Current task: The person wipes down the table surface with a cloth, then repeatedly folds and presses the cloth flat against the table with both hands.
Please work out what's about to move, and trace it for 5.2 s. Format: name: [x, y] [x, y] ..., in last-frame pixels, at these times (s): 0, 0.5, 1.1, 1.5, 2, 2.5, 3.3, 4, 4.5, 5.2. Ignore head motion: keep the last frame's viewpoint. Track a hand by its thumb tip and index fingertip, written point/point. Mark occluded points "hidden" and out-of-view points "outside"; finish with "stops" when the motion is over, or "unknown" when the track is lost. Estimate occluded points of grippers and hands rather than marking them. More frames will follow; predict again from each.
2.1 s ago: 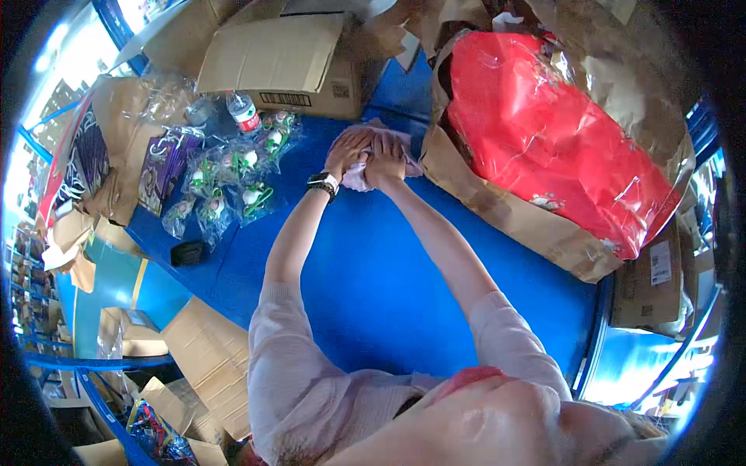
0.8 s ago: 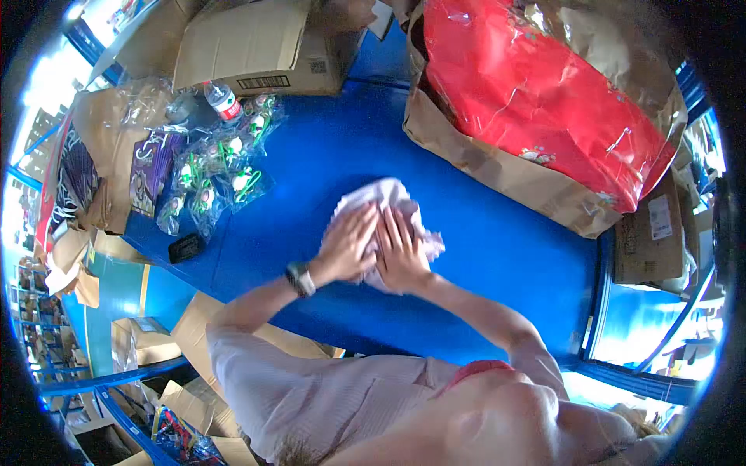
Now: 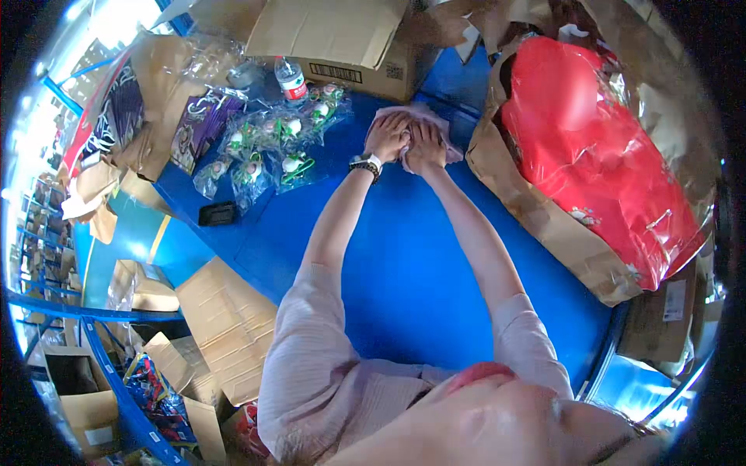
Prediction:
pale pink cloth: [411, 137] [425, 307] [406, 274] [392, 153] [392, 138] [423, 291] [378, 254] [377, 126] [383, 131] [406, 304]
left hand: [406, 142]/[405, 133] [421, 323]/[430, 287] [404, 294]/[407, 255] [388, 158]/[385, 137] [388, 144]/[386, 123] [418, 310]/[425, 269] [373, 263]/[375, 229] [371, 126]/[363, 110] [379, 127]/[377, 108] [396, 312]/[418, 277]
right hand: [404, 147]/[410, 127] [425, 328]/[430, 297] [402, 298]/[409, 263] [388, 157]/[391, 136] [389, 145]/[391, 125] [418, 314]/[423, 282] [373, 272]/[377, 238] [372, 134]/[368, 117] [383, 137]/[384, 117] [395, 314]/[412, 284]

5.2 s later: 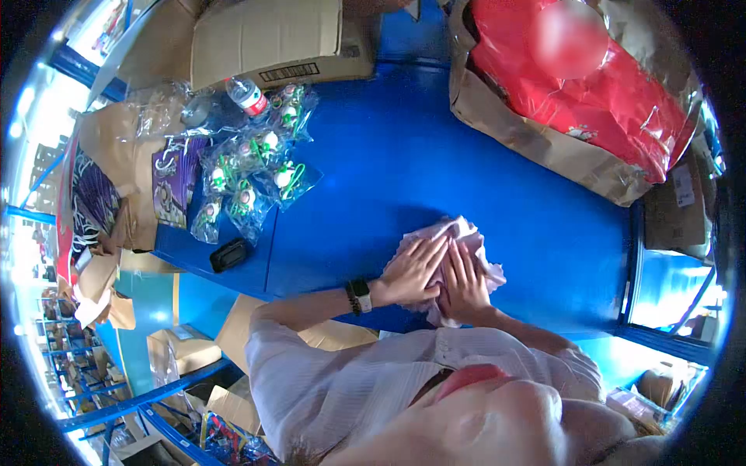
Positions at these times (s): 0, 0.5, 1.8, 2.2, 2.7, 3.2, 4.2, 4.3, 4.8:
pale pink cloth: [446, 269] [410, 131] [448, 180] [459, 232] [436, 168] [422, 114] [419, 84] stops
left hand: [440, 280]/[448, 240] [404, 133]/[404, 111] [445, 182]/[451, 152] [452, 241]/[465, 205] [428, 171]/[433, 139] [415, 113]/[416, 90] [243, 356]/[188, 292] [243, 383]/[187, 333] [286, 406]/[280, 375]
right hand: [439, 283]/[445, 249] [402, 138]/[405, 114] [442, 193]/[451, 165] [451, 246]/[461, 217] [426, 176]/[435, 146] [410, 118]/[417, 95] [421, 82]/[420, 73] [415, 85]/[427, 76] [414, 86]/[432, 72]

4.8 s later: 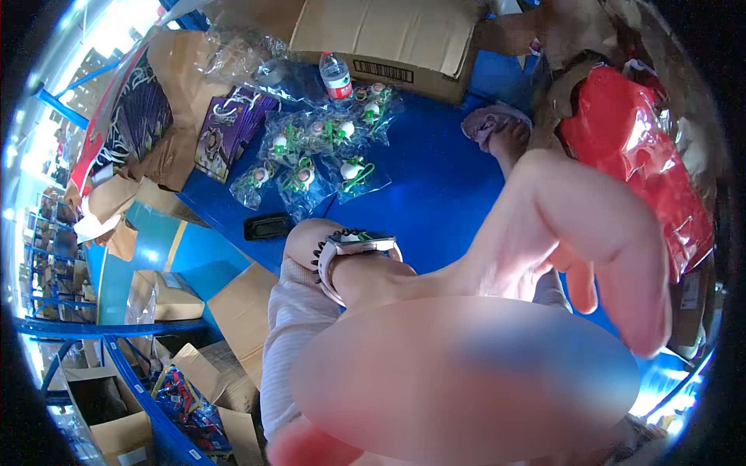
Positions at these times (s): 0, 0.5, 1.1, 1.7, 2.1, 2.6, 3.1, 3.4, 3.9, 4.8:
pale pink cloth: [497, 126] [496, 127] [486, 155] [472, 190] [472, 188] [486, 142] [479, 134] [437, 242] [464, 158] [465, 158]
left hand: [522, 406]/[605, 357] outside outside outside outside outside unknown
right hand: [492, 128]/[511, 121] [493, 123]/[512, 121] [482, 161]/[486, 144] [460, 204]/[467, 182] [462, 204]/[468, 182] [475, 132]/[492, 126] [466, 140]/[477, 119] [435, 259]/[436, 229] [461, 156]/[471, 138] [460, 154]/[471, 136]

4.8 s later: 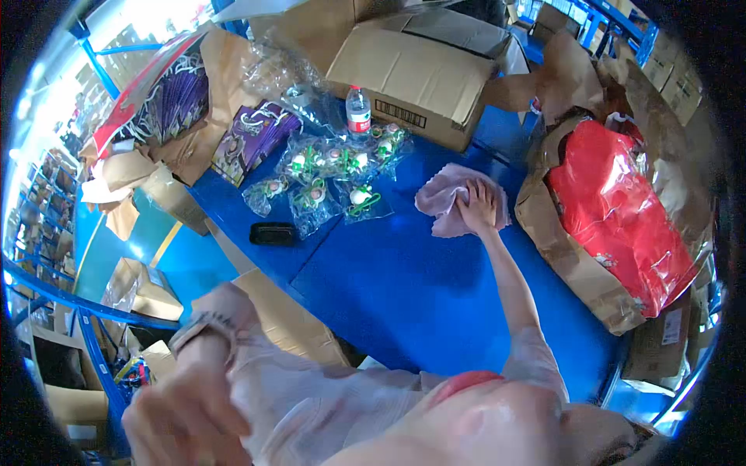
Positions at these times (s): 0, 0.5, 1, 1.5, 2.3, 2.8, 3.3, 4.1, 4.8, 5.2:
pale pink cloth: [462, 200] [461, 200] hidden hidden [463, 201] [460, 225] [466, 187] [458, 217] [427, 232] [433, 178]
left hand: outside [562, 369]/[568, 363] [626, 394]/[625, 396] [644, 413]/[643, 421] outside [493, 237]/[499, 218] [464, 182]/[464, 173] [460, 221]/[456, 201] [431, 235]/[425, 212] [438, 177]/[424, 160]

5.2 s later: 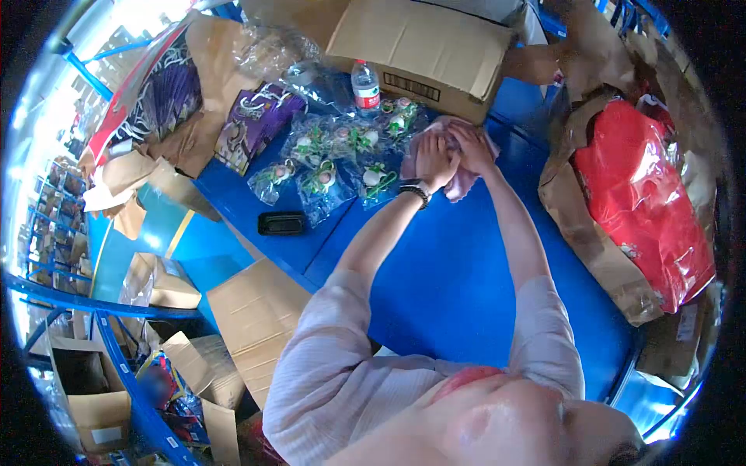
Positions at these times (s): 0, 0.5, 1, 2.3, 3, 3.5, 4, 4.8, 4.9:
pale pink cloth: [450, 155] [451, 219] [512, 318] [356, 263] [397, 270] [529, 302] [525, 316] [557, 381] [572, 385]
left hand: [456, 154]/[440, 136] [453, 231]/[449, 205] [517, 334]/[527, 308] [336, 279]/[333, 244] [387, 279]/[391, 247] [515, 310]/[532, 286] [495, 329]/[519, 305] [533, 399]/[555, 377] [550, 397]/[573, 378]
right hand: [452, 151]/[447, 128] [455, 220]/[458, 192] [516, 327]/[532, 304] [340, 276]/[349, 238] [395, 277]/[401, 245] [523, 312]/[548, 288] [515, 319]/[541, 297] [549, 395]/[569, 376] [568, 394]/[588, 379]

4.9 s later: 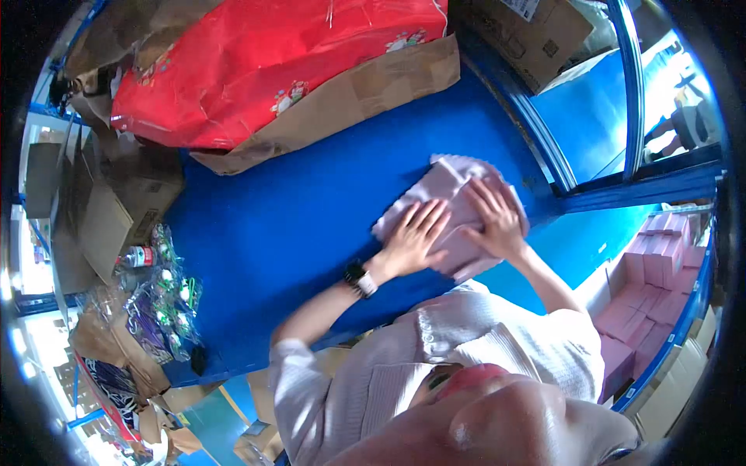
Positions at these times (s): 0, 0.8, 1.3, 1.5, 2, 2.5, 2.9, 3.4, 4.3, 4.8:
pale pink cloth: [452, 217] [453, 106] [488, 237] [486, 238] [472, 140] [444, 105] [484, 143] [510, 208] [253, 328] [237, 349]
left hand: [446, 251]/[446, 210] [464, 122]/[446, 92] [483, 260]/[494, 225] [487, 272]/[497, 234] [471, 161]/[463, 127] [450, 118]/[435, 94] [484, 163]/[484, 130] [509, 248]/[523, 212] [276, 353]/[247, 341] [253, 362]/[227, 356]
right hand: [459, 228]/[464, 190] [454, 98]/[454, 76] [489, 243]/[497, 214] [491, 250]/[500, 221] [467, 136]/[477, 110] [444, 94]/[439, 80] [489, 147]/[495, 125] [521, 219]/[531, 194] [261, 327]/[232, 314] [239, 361]/[219, 347]

